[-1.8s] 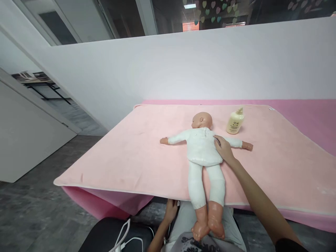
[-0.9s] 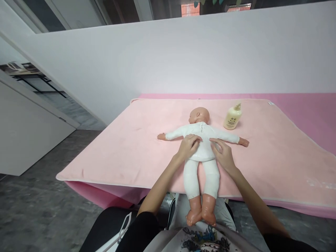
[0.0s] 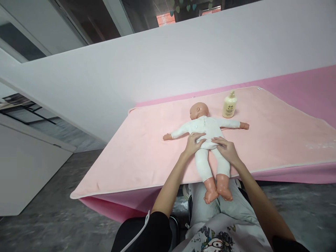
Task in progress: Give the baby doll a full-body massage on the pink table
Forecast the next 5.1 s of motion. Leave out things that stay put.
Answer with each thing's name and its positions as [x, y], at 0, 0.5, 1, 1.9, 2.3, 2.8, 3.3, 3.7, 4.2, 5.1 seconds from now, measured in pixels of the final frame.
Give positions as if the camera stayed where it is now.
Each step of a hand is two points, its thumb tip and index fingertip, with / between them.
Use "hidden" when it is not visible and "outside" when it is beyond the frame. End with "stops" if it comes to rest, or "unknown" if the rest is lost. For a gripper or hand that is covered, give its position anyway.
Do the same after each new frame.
left hand: [205, 139]/[206, 134] [202, 138]/[205, 135] [200, 131]/[201, 127] [195, 123]/[197, 123] [200, 125]/[200, 123] [197, 124]/[199, 122] [194, 125]/[197, 122] stops
right hand: [216, 145]/[211, 142] [208, 134]/[205, 131] [209, 131]/[206, 133] [209, 126]/[208, 127] [210, 124]/[208, 125] [207, 120]/[207, 122] [216, 122]/[213, 122] stops

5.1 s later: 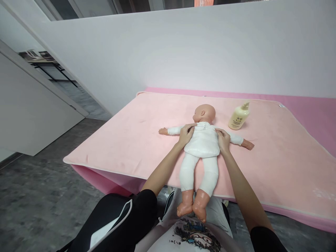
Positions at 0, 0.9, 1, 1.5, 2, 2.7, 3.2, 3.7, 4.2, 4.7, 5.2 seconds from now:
left hand: [193, 127]/[197, 125] [193, 127]/[197, 125] [193, 127]/[197, 125] [193, 127]/[197, 125] [190, 128]/[193, 128] [187, 131]/[191, 130] [187, 130]/[191, 130] [187, 131]/[191, 131] [186, 131]/[189, 130] [183, 153]/[185, 153] [182, 150]/[183, 147]
right hand: [218, 131]/[215, 130] [218, 131]/[215, 130] [218, 132]/[215, 130] [218, 132]/[215, 130] [219, 132]/[216, 130] [219, 132]/[216, 130] [219, 132]/[216, 131] [219, 132]/[216, 131] [219, 133]/[216, 130] [213, 160]/[214, 150] [225, 196]/[221, 188]

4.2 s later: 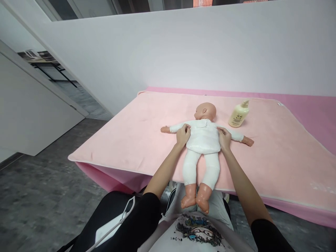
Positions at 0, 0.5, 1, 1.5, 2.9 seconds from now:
baby doll with white cloth body: [204, 141] [204, 141] [204, 141] [204, 141] [211, 142]
left hand: [188, 129]/[190, 128] [185, 150]/[186, 150] [184, 147]/[185, 145] [193, 122]/[199, 125] [204, 133]/[200, 127]
right hand: [219, 131]/[216, 128] [214, 157]/[215, 147] [226, 190]/[222, 182] [210, 182]/[217, 169] [208, 178]/[223, 162]

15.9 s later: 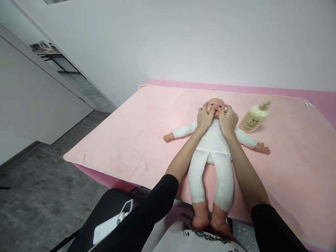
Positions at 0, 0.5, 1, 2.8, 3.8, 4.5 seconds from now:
left hand: [214, 108]/[207, 102] [208, 107]/[208, 102] [214, 105]/[212, 100] [212, 104]/[213, 100] [207, 104]/[212, 100] [210, 106]/[214, 99]
right hand: [224, 107]/[222, 106] [222, 106]/[223, 107] [216, 105]/[220, 100] [220, 103]/[220, 102] stops

